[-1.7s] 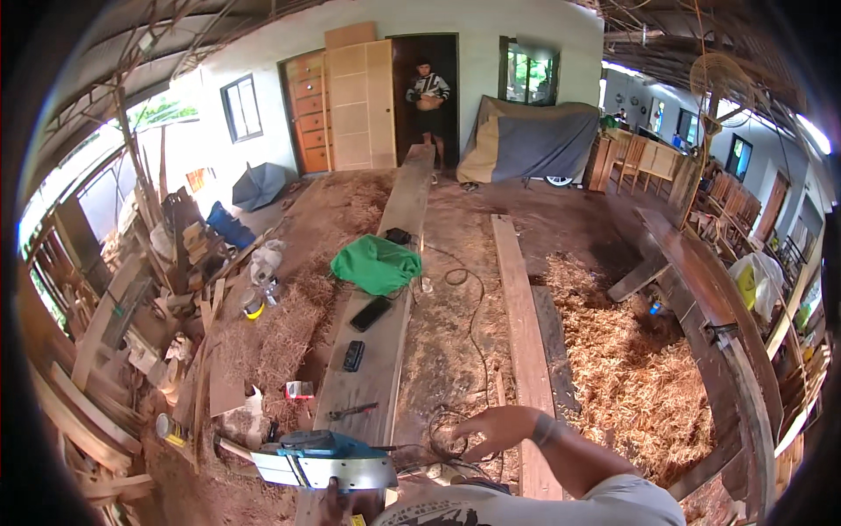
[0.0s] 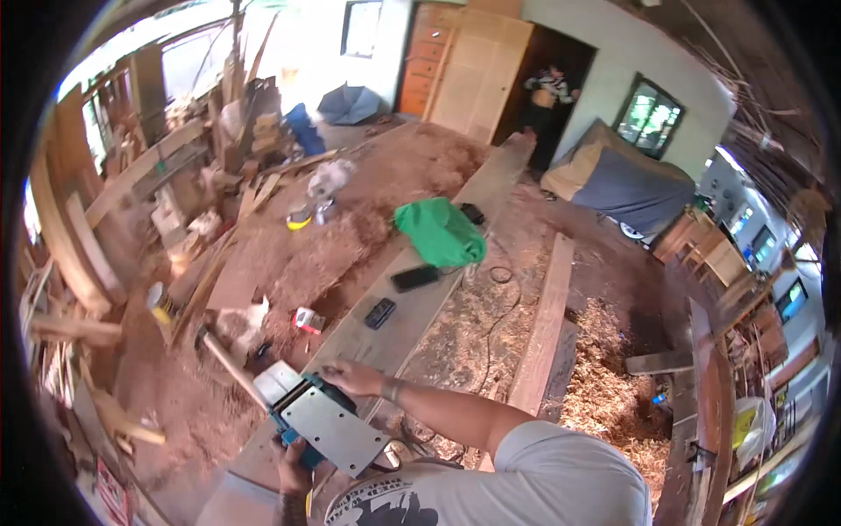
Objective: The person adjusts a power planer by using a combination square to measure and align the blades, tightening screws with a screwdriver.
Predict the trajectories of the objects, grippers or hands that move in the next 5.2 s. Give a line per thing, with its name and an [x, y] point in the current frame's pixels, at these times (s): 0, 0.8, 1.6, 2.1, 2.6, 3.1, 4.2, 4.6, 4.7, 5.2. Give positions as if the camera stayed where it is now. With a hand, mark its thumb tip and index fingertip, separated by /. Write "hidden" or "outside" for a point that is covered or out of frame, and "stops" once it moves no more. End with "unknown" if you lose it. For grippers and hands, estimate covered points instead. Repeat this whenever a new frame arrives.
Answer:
try square with yellow handle: hidden [292, 498] [250, 476] [292, 313] [381, 327] [384, 338] [394, 404] [390, 407] [392, 403] [393, 396]
left hand: [293, 443]/[283, 430] [315, 502]/[285, 490] [271, 487]/[254, 477] [296, 360]/[275, 332] [313, 330]/[301, 315] [301, 390]/[289, 365] stops
right hand: [320, 376]/[316, 367] [310, 367]/[315, 376] [329, 379]/[324, 379] [303, 387]/[294, 337] [337, 340]/[331, 331] [357, 355]/[363, 336] [323, 393]/[314, 377] stops

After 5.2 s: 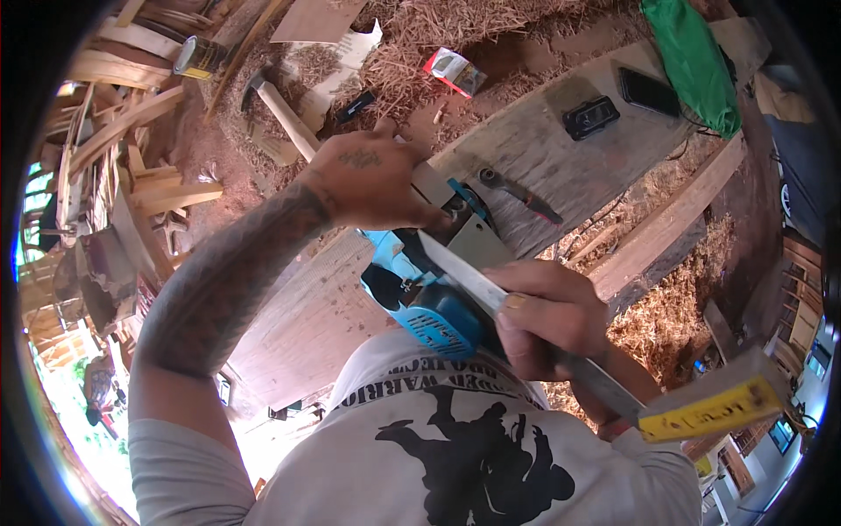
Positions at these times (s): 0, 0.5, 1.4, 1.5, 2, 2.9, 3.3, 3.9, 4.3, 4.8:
blue electric planer: [434, 270] [434, 271] [433, 296] [470, 281] [464, 279] [445, 237] [449, 256] [420, 289] [386, 290] [366, 326]
try square with yellow handle: [611, 394] [609, 379] [642, 339] [662, 182] [368, 118] [294, 265] [331, 300] [305, 291] [310, 322] [326, 349]
left hand: [440, 228]/[423, 159] [442, 229]/[421, 156] [419, 234]/[417, 156] [435, 217]/[411, 139] [400, 127]/[408, 122] [342, 252]/[307, 229] [361, 280]/[346, 268] [350, 274]/[326, 260] [343, 311]/[336, 302] [372, 363]/[339, 312]
right hand: [505, 329]/[500, 312] [492, 318]/[506, 296] [534, 276]/[545, 265] [564, 189]/[568, 163] [447, 154]/[431, 112] [494, 239]/[472, 247] [483, 261]/[464, 275] [438, 324]/[426, 288] [408, 328]/[457, 255] [394, 358]/[442, 267]

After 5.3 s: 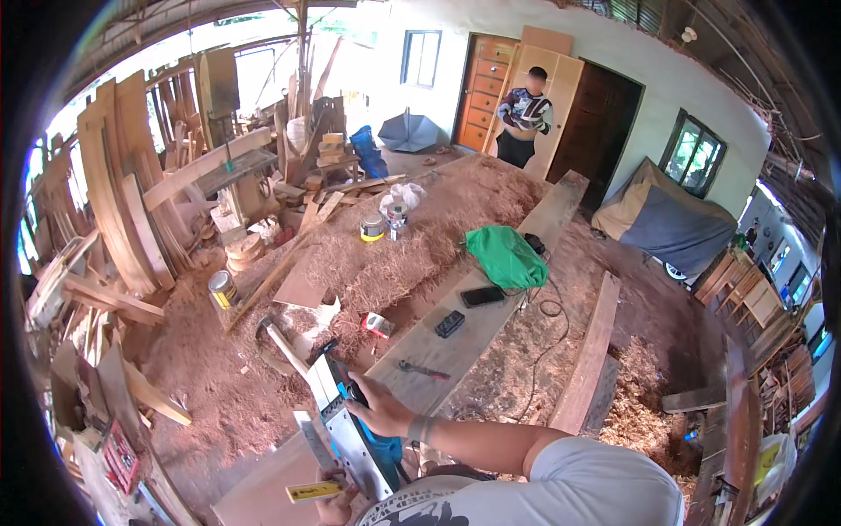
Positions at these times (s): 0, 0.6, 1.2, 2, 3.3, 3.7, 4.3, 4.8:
try square with yellow handle: [318, 473] [300, 471] [305, 466] [308, 468] [303, 470] [284, 472] [303, 461] [310, 460]
left hand: [352, 488]/[335, 472] [331, 490]/[320, 474] [341, 486]/[323, 470] [342, 484]/[325, 468] [336, 490]/[319, 475] [321, 488]/[304, 473] [327, 485]/[318, 465] [339, 482]/[325, 458]
right hand: [347, 404]/[353, 371] [346, 399]/[337, 378] [347, 400]/[339, 379] [357, 399]/[343, 377] [349, 400]/[337, 383] [335, 403]/[327, 383] [346, 401]/[337, 382] [354, 390]/[342, 376]

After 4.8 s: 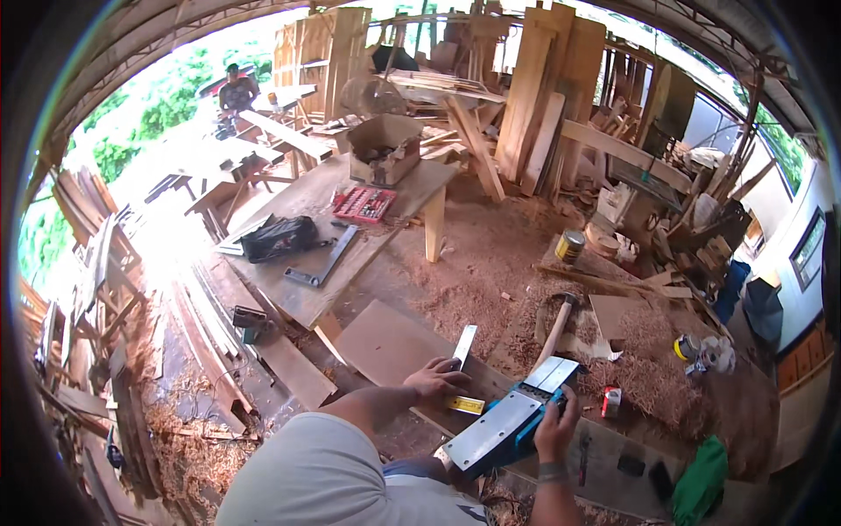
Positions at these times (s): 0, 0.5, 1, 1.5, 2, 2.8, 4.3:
blue electric planer: [510, 421] [504, 418] [515, 415] [517, 420] [521, 414] stops
try square with yellow handle: [460, 381] [452, 382] [440, 369] [462, 407] [474, 415] [475, 427] [478, 427]
left hand: [443, 411]/[466, 395] [442, 410]/[462, 395] [443, 396]/[442, 381] [456, 437]/[465, 424] [469, 443]/[474, 429] [472, 455]/[475, 443] [473, 456]/[475, 441]

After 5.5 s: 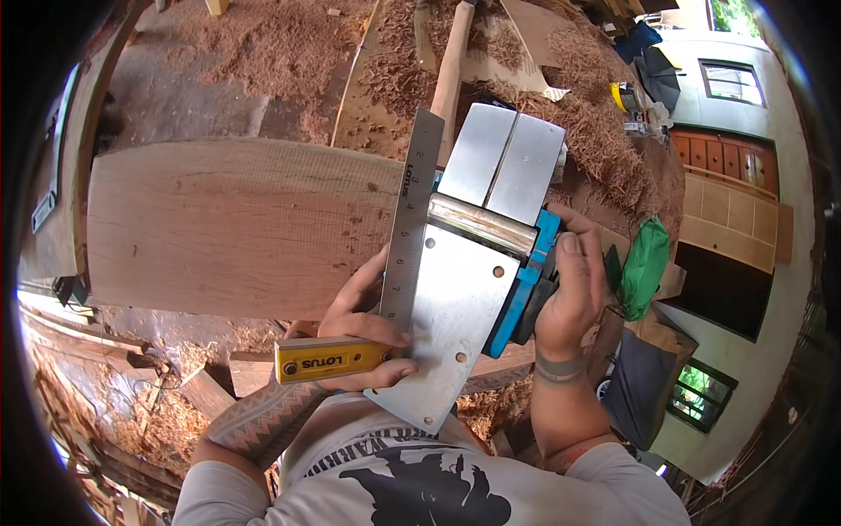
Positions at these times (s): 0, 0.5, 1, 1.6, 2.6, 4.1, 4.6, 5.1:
try square with yellow handle: [389, 309] [385, 308] [392, 308] [391, 307] [389, 317] [383, 326] stops
left hand: [415, 377]/[402, 345] [416, 363]/[406, 336] [421, 364]/[409, 332] [425, 365]/[413, 338] [419, 390]/[409, 361] [395, 371]/[404, 366] stops
right hand: [564, 245]/[550, 209] [561, 244]/[550, 208] [556, 255]/[545, 202] [551, 252]/[537, 197] [551, 250]/[539, 192] [527, 234]/[532, 229] stops

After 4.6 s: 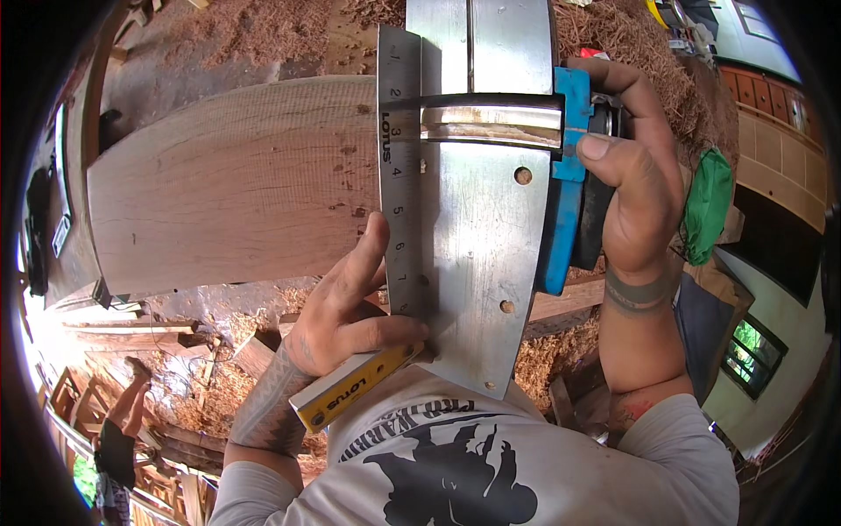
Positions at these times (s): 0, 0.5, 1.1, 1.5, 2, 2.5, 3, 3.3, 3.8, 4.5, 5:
try square with yellow handle: [398, 276] [401, 277] [402, 279] [401, 279] [401, 278] [399, 278] [401, 278] [399, 276] [398, 274] [393, 274] [408, 291]
left hand: [418, 330]/[425, 325] [417, 334]/[421, 327] [414, 333]/[418, 322] [418, 335]/[422, 324] [419, 334]/[425, 324] [418, 335]/[423, 323] [421, 337]/[424, 322] [423, 337]/[425, 322] [421, 333]/[426, 318] [401, 312]/[401, 254] [455, 352]/[450, 333]
right hand: [573, 141]/[575, 135] [576, 138]/[572, 130] [573, 142]/[572, 126] [569, 140]/[572, 131] [569, 139]/[568, 130] [564, 138]/[568, 127] [602, 138]/[565, 67] [607, 132]/[572, 65] [606, 129]/[566, 63] [558, 125]/[552, 94] [544, 103]/[534, 77]

